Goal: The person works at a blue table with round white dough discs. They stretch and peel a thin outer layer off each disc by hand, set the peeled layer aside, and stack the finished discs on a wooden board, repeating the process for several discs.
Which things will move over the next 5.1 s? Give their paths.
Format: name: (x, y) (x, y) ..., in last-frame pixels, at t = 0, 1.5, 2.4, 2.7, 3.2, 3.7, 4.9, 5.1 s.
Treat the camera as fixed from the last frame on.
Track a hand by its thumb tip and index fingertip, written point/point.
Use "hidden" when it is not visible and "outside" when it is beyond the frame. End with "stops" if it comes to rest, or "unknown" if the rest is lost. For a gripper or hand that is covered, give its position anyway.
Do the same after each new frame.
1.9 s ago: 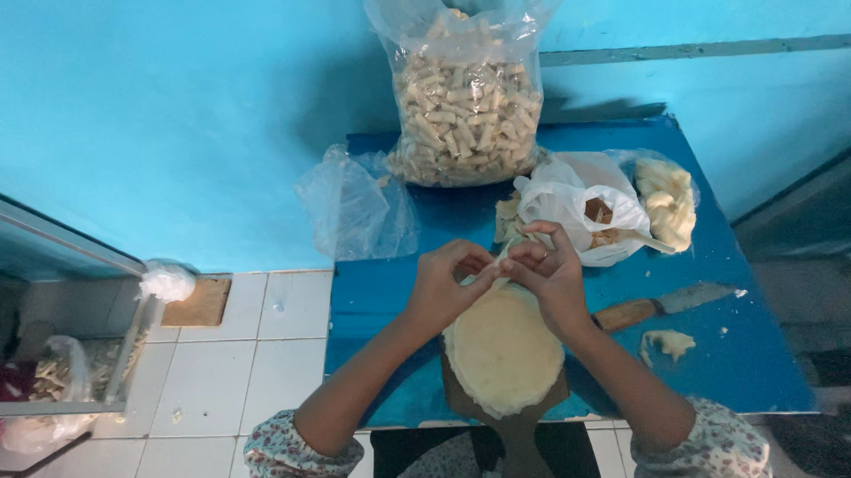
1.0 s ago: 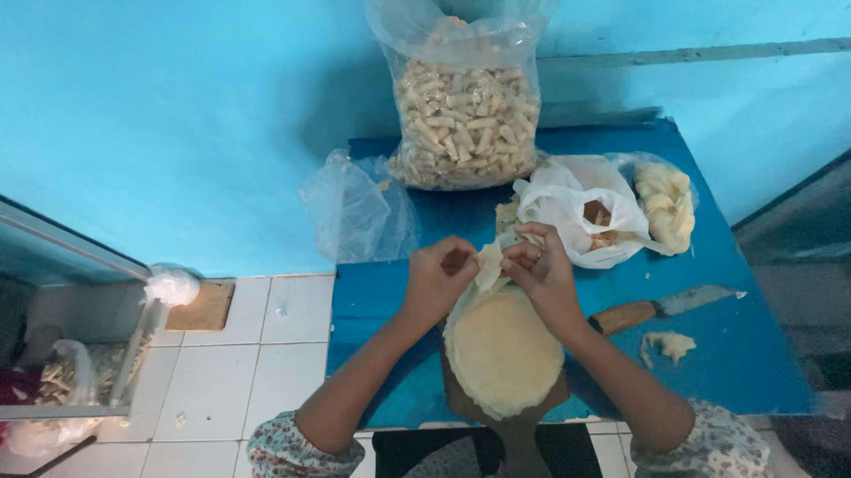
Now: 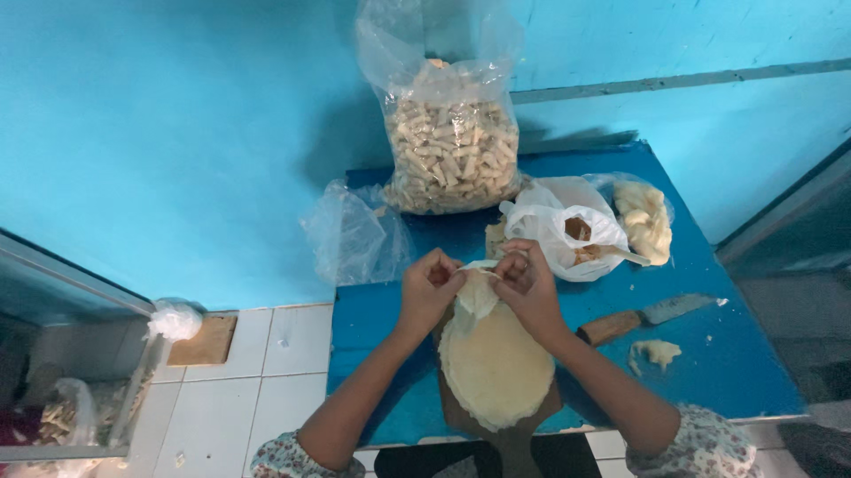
thin translucent dough wrapper: (475, 293) (473, 293) (488, 298) (490, 289) (486, 320) (480, 296) (488, 305) (480, 275)
left hand: (467, 272)/(453, 275) (454, 261)/(442, 279) (465, 273)/(459, 284) (473, 276)/(462, 281) (479, 285)/(473, 292) (480, 280)/(472, 276) (475, 288)/(476, 281) (448, 261)/(453, 270)
right hand: (488, 283)/(503, 247) (498, 275)/(513, 242) (500, 270)/(511, 242) (510, 267)/(523, 242) (479, 299)/(487, 252) (496, 279)/(503, 245) (496, 277)/(507, 245) (518, 261)/(530, 239)

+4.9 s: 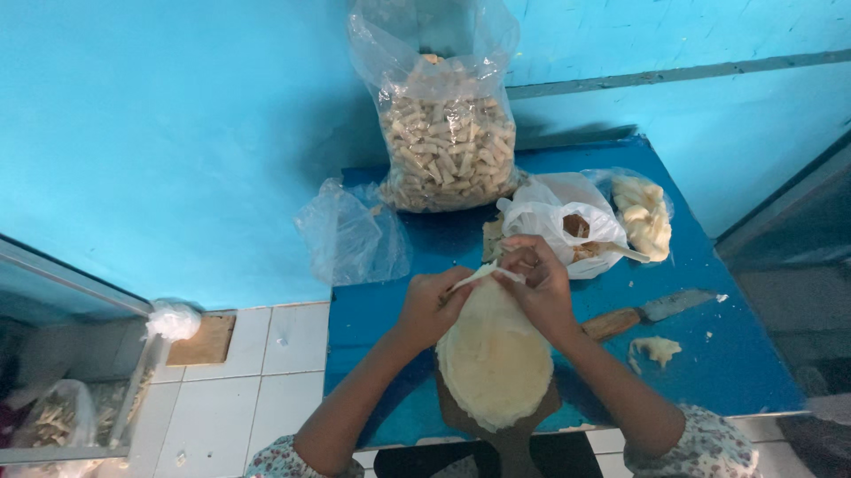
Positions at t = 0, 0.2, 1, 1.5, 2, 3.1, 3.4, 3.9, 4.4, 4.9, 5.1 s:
thin translucent dough wrapper: (487, 303) (478, 273) (457, 280) (449, 282) stops
thin round dough wrapper: hidden hidden (608, 258) (521, 371) (494, 339) (497, 347) (496, 338) (522, 253) (494, 347) stops
left hand: (473, 285)/(475, 279) (446, 259)/(450, 268) (438, 251)/(442, 260) (514, 348)/(507, 337) (471, 382)/(479, 370) (483, 412)/(482, 402) (491, 403)/(487, 377) (498, 255)/(491, 252) (472, 401)/(478, 389) (476, 413)/(481, 398) (478, 412)/(480, 399)
right hand: (495, 274)/(505, 242) (516, 258)/(528, 235) (631, 216)/(659, 206) (524, 331)/(517, 293) (529, 382)/(527, 371) (520, 419)/(516, 385) (518, 385)/(516, 355) (546, 251)/(559, 216) (528, 400)/(521, 384) (519, 423)/(516, 398) (519, 414)/(514, 394)

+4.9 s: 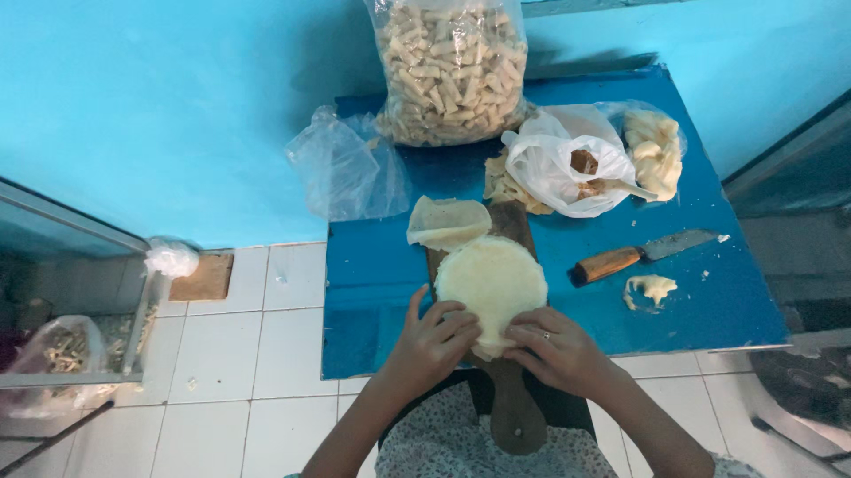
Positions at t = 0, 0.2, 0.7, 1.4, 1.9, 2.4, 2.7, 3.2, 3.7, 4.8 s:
stack of round dough wrappers: (492, 297) (492, 297) (492, 297) (492, 297) (492, 297) (492, 297) (492, 297) (491, 300) (492, 299) (514, 380)
thin round dough wrapper: (492, 287) (491, 287) (492, 284) (509, 255) (487, 291) (563, 262) (498, 285) hidden hidden hidden
left hand: (471, 345)/(476, 333) (473, 345)/(475, 333) (481, 341)/(481, 333) (450, 280)/(474, 276) (455, 270)/(490, 256) (468, 277)/(466, 262) (453, 268)/(455, 257) (484, 288)/(458, 251) (485, 286)/(466, 236) (491, 340)/(477, 325)
right hand: (511, 355)/(510, 332) (512, 347)/(508, 329) (510, 357)/(506, 319) (534, 231)/(534, 186) (507, 357)/(486, 340) (588, 249)/(598, 222) (494, 350)/(469, 332) (502, 285)/(515, 223) (503, 281)/(501, 220) (524, 340)/(523, 286)

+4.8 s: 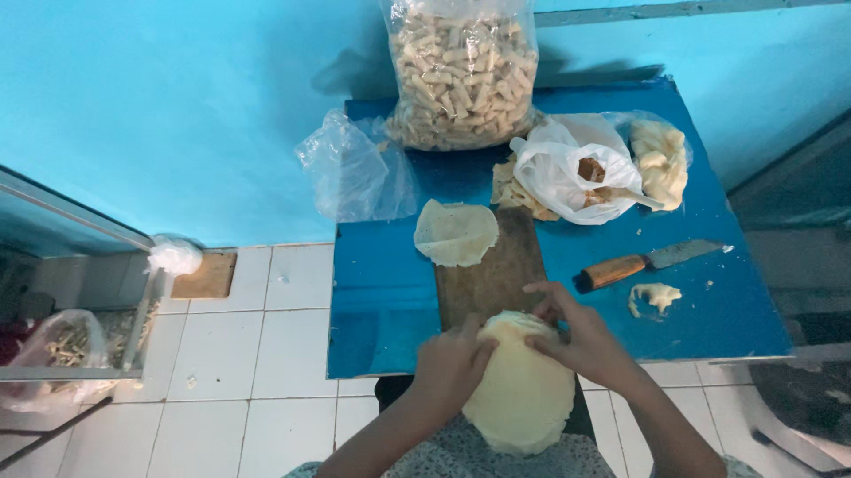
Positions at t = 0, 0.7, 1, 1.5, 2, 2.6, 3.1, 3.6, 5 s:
thin translucent dough wrapper: (456, 232) (459, 229) (477, 259) (480, 265) (476, 262) (476, 262) (476, 262) hidden hidden
thin round dough wrapper: hidden hidden hidden hidden (512, 381) (514, 382) (515, 379) (481, 270) (476, 264)
left hand: (494, 345)/(480, 329) (466, 267)/(464, 261) (483, 309)/(476, 302) (473, 285)/(473, 246) (495, 331)/(494, 320) (487, 338)/(488, 328) (496, 347)/(489, 341) (469, 238)/(459, 223) (485, 346)/(484, 341)
right hand: (527, 346)/(527, 292) (498, 260)/(487, 251) (517, 301)/(510, 285) (514, 303)/(504, 261) (524, 338)/(512, 307) (525, 338)/(517, 300) (513, 362)/(505, 314) (496, 248)/(493, 211) (526, 321)/(522, 289)

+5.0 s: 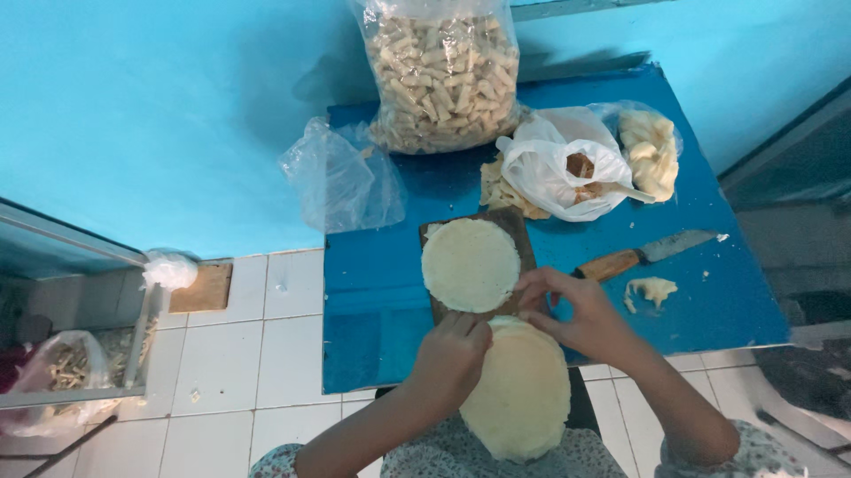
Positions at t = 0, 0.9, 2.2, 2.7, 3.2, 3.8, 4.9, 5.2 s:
thin round dough wrapper: (515, 382) (513, 384) (482, 282) (476, 268) (471, 266) (473, 263) hidden hidden
thin round dough wrapper: hidden hidden hidden hidden hidden (514, 388) (476, 267) (472, 266)
left hand: (484, 347)/(483, 342) (488, 340)/(484, 335) (461, 251)/(456, 233) (447, 236)/(445, 221) (442, 244)/(435, 220) (507, 352)/(503, 328) (446, 241)/(443, 219) (448, 250)/(442, 230)
right hand: (524, 319)/(518, 287) (525, 341)/(522, 323) (499, 250)/(497, 220) (493, 231)/(494, 205) (505, 279)/(499, 249) (529, 354)/(522, 330) (495, 236)/(500, 206) (514, 275)/(512, 251)

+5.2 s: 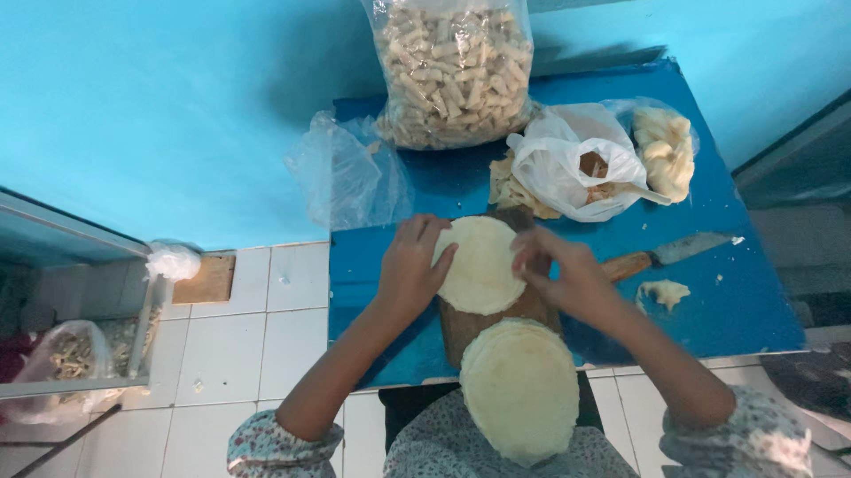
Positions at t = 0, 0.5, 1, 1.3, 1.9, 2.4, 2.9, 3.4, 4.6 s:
thin round dough wrapper: hidden (521, 398) (527, 406) (521, 375) (483, 268) (478, 260) (478, 260) (478, 260) hidden
thin round dough wrapper: hidden hidden hidden hidden hidden (519, 381) (521, 381) (487, 290) (482, 263)
left hand: (454, 248)/(448, 228) (504, 346)/(501, 330) (511, 351)/(508, 342) (500, 314)/(490, 298) (449, 241)/(445, 213) (488, 324)/(484, 315) (508, 349)/(500, 331) (463, 280)/(459, 267) (489, 299)/(484, 255)
right hand: (521, 274)/(519, 250) (535, 338)/(528, 320) (530, 358)/(525, 316) (521, 310)/(517, 272) (490, 230)/(498, 197) (524, 312)/(518, 281) (536, 342)/(524, 319) (499, 249)/(498, 227) (535, 340)/(535, 317)

